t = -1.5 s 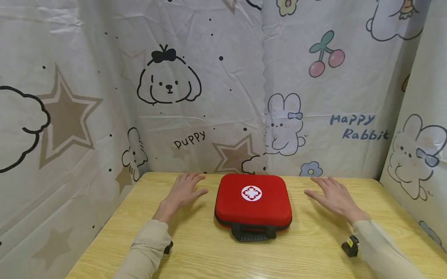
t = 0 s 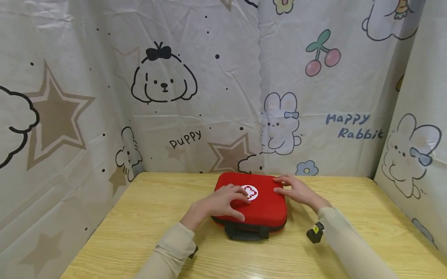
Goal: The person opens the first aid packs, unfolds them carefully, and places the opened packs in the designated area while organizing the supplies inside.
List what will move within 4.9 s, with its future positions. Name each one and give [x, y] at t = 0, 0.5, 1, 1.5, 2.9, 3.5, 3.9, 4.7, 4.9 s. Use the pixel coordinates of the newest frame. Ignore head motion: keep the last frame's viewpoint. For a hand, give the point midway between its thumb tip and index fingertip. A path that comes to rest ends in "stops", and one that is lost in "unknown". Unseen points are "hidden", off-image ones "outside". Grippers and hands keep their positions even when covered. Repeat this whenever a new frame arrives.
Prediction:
red first aid case: [250, 203] [248, 201] [246, 199] [246, 197] stops
left hand: [246, 210] [237, 207] [231, 202] [226, 196] [258, 200] [257, 200] unknown
right hand: [272, 183] [274, 189] [274, 194] [274, 198] [267, 197] [277, 195] [277, 199] stops

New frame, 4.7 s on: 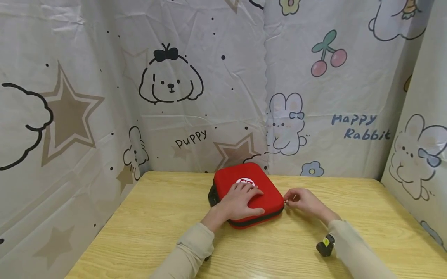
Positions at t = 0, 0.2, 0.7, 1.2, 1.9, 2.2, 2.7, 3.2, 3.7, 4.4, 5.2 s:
left hand: [262, 200] [262, 200] [262, 200] [263, 199] [265, 196] [264, 194] [258, 200] [244, 201] [244, 200] [248, 196] [251, 193]
right hand: [284, 201] [285, 201] [286, 205] [286, 211] [274, 217] [272, 218] [277, 213] [285, 208] [285, 208] [282, 213] [278, 211]

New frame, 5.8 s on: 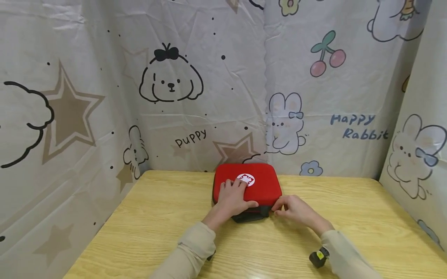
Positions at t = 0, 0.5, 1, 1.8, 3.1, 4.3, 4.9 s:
left hand: [250, 192] [246, 192] [237, 201] [237, 203] [237, 204] [247, 208] [254, 210]
right hand: [272, 210] [280, 207] [286, 202] [282, 207] [269, 214] [268, 218] [273, 218]

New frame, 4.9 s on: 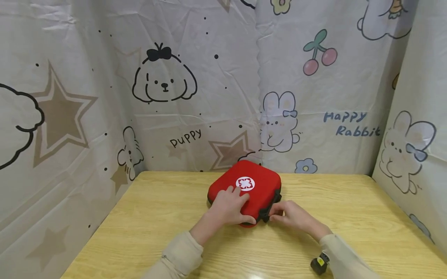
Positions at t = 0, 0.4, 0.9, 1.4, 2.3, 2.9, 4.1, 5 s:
left hand: [249, 208] [238, 203] [236, 202] [240, 203] [245, 205] [246, 206] [234, 207] [244, 209]
right hand: [268, 216] [271, 214] [276, 212] [277, 215] [277, 223] [276, 224] [280, 216] [274, 224]

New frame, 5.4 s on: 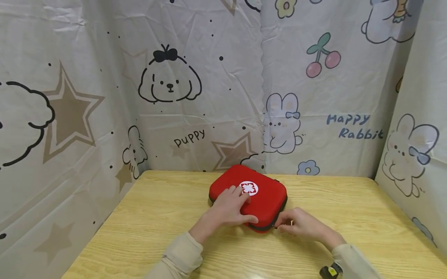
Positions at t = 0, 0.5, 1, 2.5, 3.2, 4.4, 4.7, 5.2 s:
left hand: [251, 210] [255, 207] [256, 206] [255, 206] [255, 206] [242, 203] [237, 202] [231, 199]
right hand: [275, 226] [269, 229] [265, 226] [271, 185] [270, 180] [275, 194] [276, 199] [275, 206]

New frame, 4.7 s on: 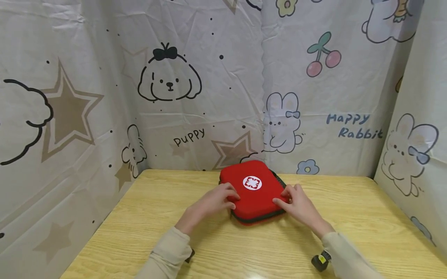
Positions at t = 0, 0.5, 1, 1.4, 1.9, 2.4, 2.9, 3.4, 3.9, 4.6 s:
left hand: [237, 202] [231, 198] [232, 198] [246, 203] [268, 207] [282, 209] [282, 209] [281, 207] [281, 202] [274, 190]
right hand: [276, 198] [275, 205] [280, 207] [287, 207] [286, 207] [284, 207] [284, 208] [284, 208] [282, 205] [280, 205]

